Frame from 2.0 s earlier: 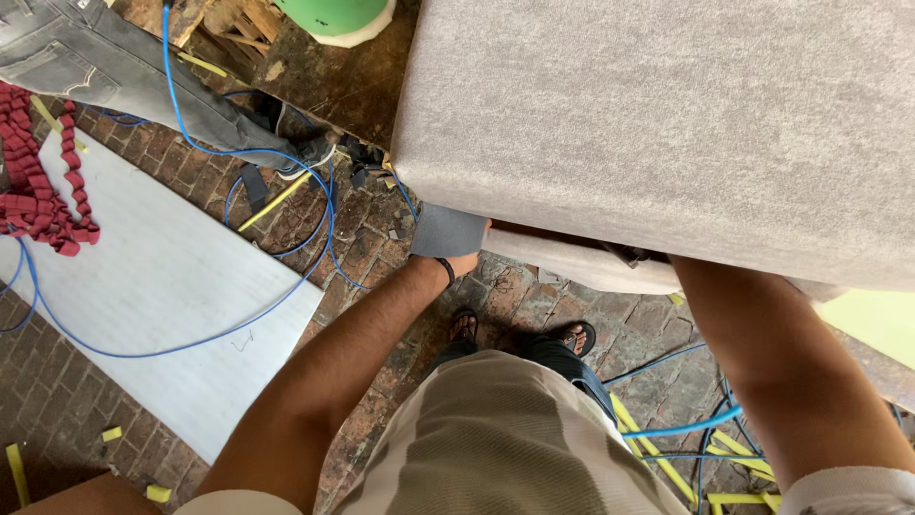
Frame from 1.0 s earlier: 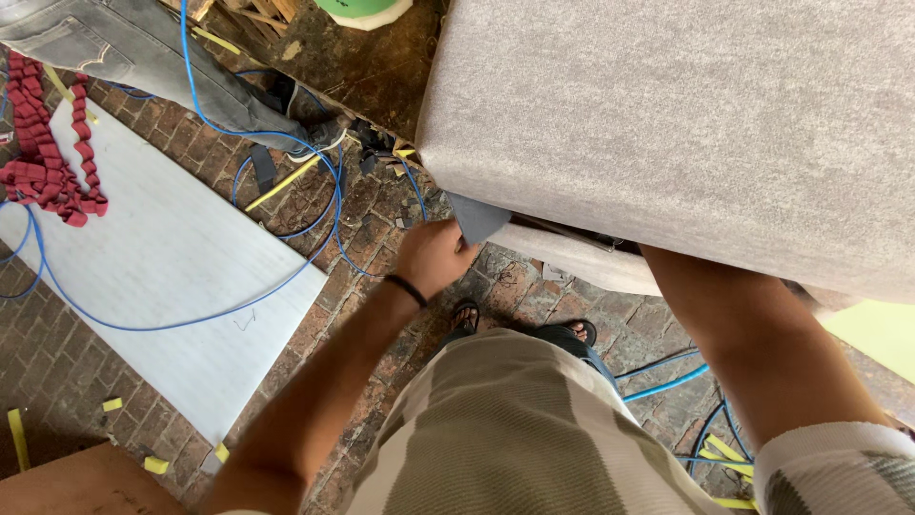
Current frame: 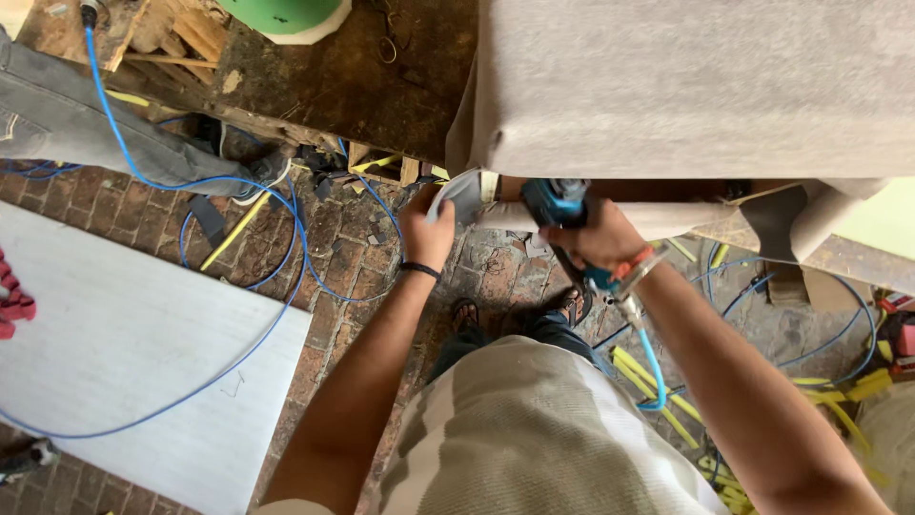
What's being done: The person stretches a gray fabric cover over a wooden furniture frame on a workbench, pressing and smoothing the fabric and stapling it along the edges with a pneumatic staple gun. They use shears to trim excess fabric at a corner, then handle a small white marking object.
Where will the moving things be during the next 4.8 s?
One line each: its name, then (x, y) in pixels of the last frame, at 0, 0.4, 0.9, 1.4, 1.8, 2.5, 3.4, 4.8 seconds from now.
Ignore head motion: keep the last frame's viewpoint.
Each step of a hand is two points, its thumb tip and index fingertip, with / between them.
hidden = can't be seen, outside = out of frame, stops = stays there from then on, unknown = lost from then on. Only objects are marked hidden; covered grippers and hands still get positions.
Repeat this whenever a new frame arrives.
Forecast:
gray fabric-covered wooden box frame: (693, 107) (666, 109) (668, 108) (690, 111) (706, 103) (679, 91) (696, 98) (625, 3)
blue pneumatic staple gun: (569, 229) (536, 246) (528, 235) (587, 225) (640, 217) (669, 198) (629, 202) (803, 166)
left hand: (445, 193)/(449, 185) (472, 189)/(470, 184) (474, 197)/(475, 185) (446, 194)/(446, 188) (526, 281)/(533, 259) (548, 215)/(557, 192) (506, 268)/(513, 260) (661, 219)/(637, 194)
right hand: (543, 245)/(552, 245) (519, 257)/(528, 266) (508, 250)/(527, 243) (564, 229)/(586, 220) (621, 193)/(642, 195) outside/(670, 10) (614, 99)/(633, 115) (816, 152)/(808, 130)

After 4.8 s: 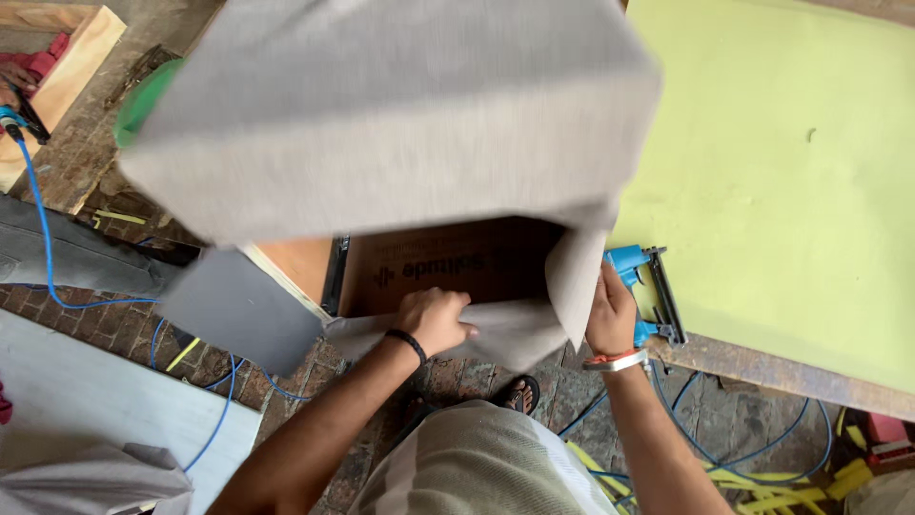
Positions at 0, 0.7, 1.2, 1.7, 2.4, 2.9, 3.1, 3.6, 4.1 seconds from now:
gray fabric-covered wooden box frame: (407, 172) (405, 39) (395, 23) (406, 22) (359, 29) (443, 15) (455, 21) (464, 8) (462, 38)
left hand: (479, 330)/(463, 307) (468, 68)/(428, 67) (455, 44)/(437, 5) (376, 195)/(332, 150) (402, 136)/(403, 75) (519, 118)/(532, 50) (517, 129)/(528, 81) (528, 134)/(523, 108) (618, 27)/outside
right hand: (592, 270)/(590, 250) (562, 54)/(578, 25) (568, 13)/(568, 1) (288, 62)/(355, 93) outside (688, 86)/(665, 92) (677, 70)/(612, 95) (652, 56)/(626, 64) (654, 68)/(638, 62)

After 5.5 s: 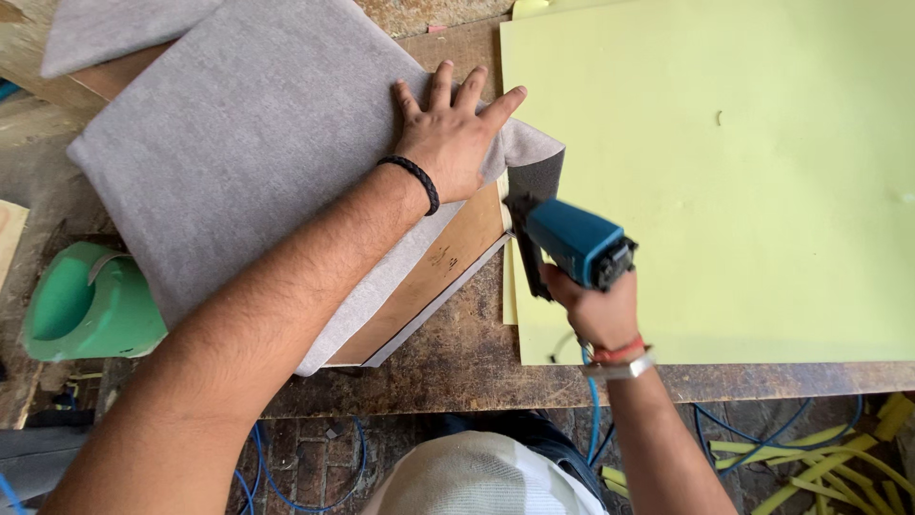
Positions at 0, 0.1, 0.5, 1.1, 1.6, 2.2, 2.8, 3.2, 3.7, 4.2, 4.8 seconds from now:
gray fabric-covered wooden box frame: (300, 172) (300, 173) (292, 166) (305, 155) (223, 198) (214, 195) (223, 195) (228, 208) (269, 183) (329, 184) (298, 204)
blue pneumatic staple gun: (572, 257) (554, 230) (556, 223) (556, 298) (556, 298) (556, 298) (556, 298) (556, 298) (556, 298) (572, 276) (343, 413)
left hand: (479, 170)/(518, 92) (476, 170)/(516, 90) (473, 185)/(509, 81) (303, 332)/(249, 284) (219, 324)/(226, 323) (258, 285)/(259, 295) (264, 330)/(258, 337) (287, 285)/(294, 228) (305, 352)/(285, 281) (297, 341)/(277, 260) (234, 324)/(292, 272)
right hand: (549, 272)/(560, 241) (530, 244)/(540, 216) (539, 237)/(550, 235) (419, 303)/(407, 271) (210, 408)/(219, 353) (264, 346)/(270, 312) (275, 384)/(259, 380) (266, 412)/(248, 406) (339, 394)/(329, 393) (564, 289)/(599, 250) (374, 420)/(383, 390)

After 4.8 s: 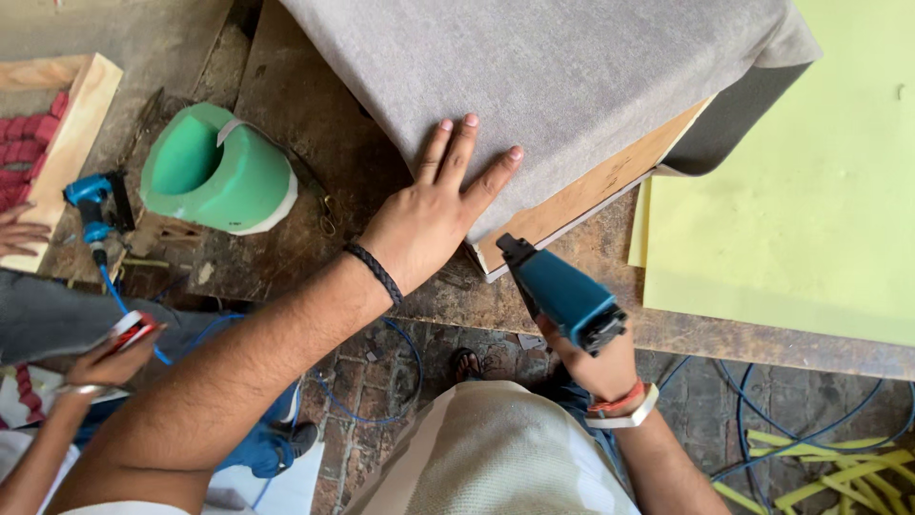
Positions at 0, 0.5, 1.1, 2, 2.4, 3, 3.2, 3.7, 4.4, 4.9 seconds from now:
gray fabric-covered wooden box frame: (543, 72) (528, 70) (540, 40) (539, 52) (530, 23) (545, 42) (531, 48) (534, 41) stops
blue pneumatic staple gun: (560, 298) (613, 285) (743, 194) (714, 175) (728, 214) (728, 214) (728, 214) (712, 221) (735, 158) (681, 190)
left hand: (423, 197)/(513, 147) (492, 238)/(499, 124) (633, 105)/(671, 37) (632, 117)/(697, 41) (627, 104)/(694, 30) (566, 98)/(565, 29) (596, 152)/(629, 72) (590, 158)/(653, 76) (585, 161)/(651, 73) (595, 131)/(623, 65)
right hand: (544, 323)/(552, 296) (584, 306)/(593, 292) (685, 223)/(694, 206) (686, 208)/(709, 196) (611, 147)/(599, 158) (592, 149)/(578, 172) (588, 151)/(571, 170) (673, 247)/(716, 212) (681, 196)/(689, 167) (626, 233)/(630, 220)

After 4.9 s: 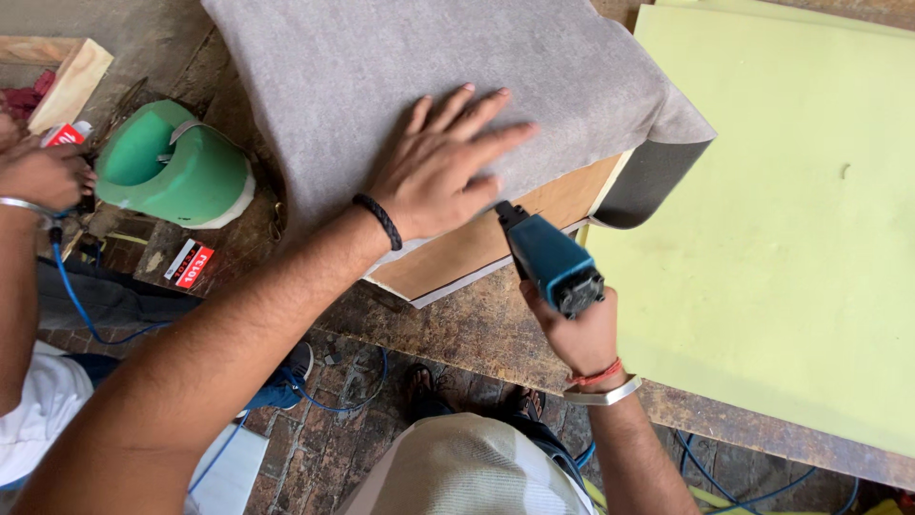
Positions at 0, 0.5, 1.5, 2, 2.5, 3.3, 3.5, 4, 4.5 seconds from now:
gray fabric-covered wooden box frame: (443, 100) (453, 111) (453, 118) (421, 173) (390, 227) (401, 164) (392, 133) (403, 112) (433, 113)
blue pneumatic staple gun: (548, 262) (474, 290) (518, 292) (650, 328) stops
left hand: (497, 186)/(526, 128) (489, 140)/(505, 123) (472, 110)/(496, 115) unknown
right hand: (522, 289)/(531, 277) (474, 316)/(487, 307) (521, 318)/(534, 296) (605, 399)/(606, 381) outside outside (551, 499)/(541, 483) (522, 475)/(547, 490) (505, 477)/(525, 487)

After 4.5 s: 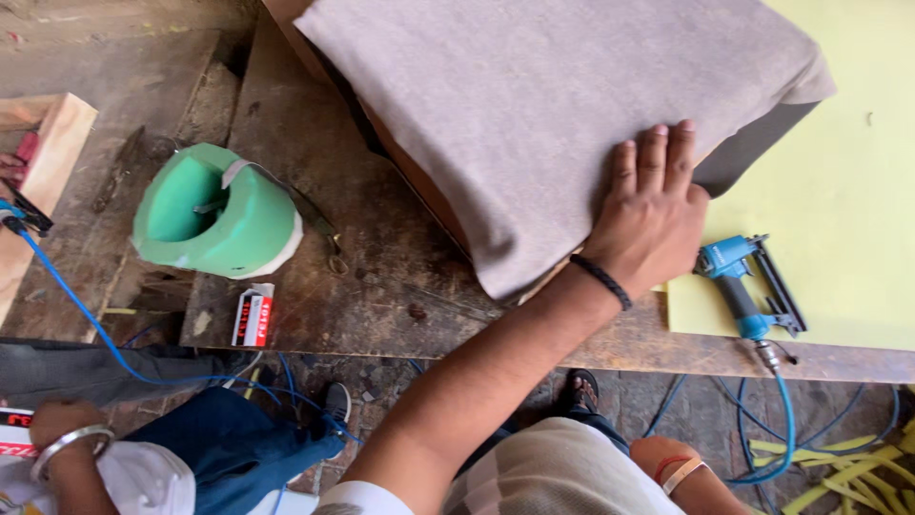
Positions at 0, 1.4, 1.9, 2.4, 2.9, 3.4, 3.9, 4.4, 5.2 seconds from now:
gray fabric-covered wooden box frame: (558, 107) (577, 85) (584, 83) (582, 81) (578, 81) (576, 78) (596, 75) (566, 52) (551, 75)
black smartphone: hidden (783, 453) outside (833, 214) (819, 186) (818, 186) (835, 172) (844, 145) (844, 145)
left hand: (688, 206)/(669, 194) (647, 206)/(636, 197) (620, 186)/(610, 187) (618, 191)/(599, 198) (611, 195)/(590, 205) (609, 193)/(590, 204) (636, 189)/(619, 182) (516, 112)/(470, 52) outside/(330, 10)
right hand: (624, 464)/(644, 469) (822, 464)/(783, 452) outside/(861, 188) (851, 212)/(800, 203) (841, 179)/(821, 186) (828, 195)/(825, 185) (821, 182)/(828, 175) (640, 132)/(629, 109) (607, 167)/(584, 156)

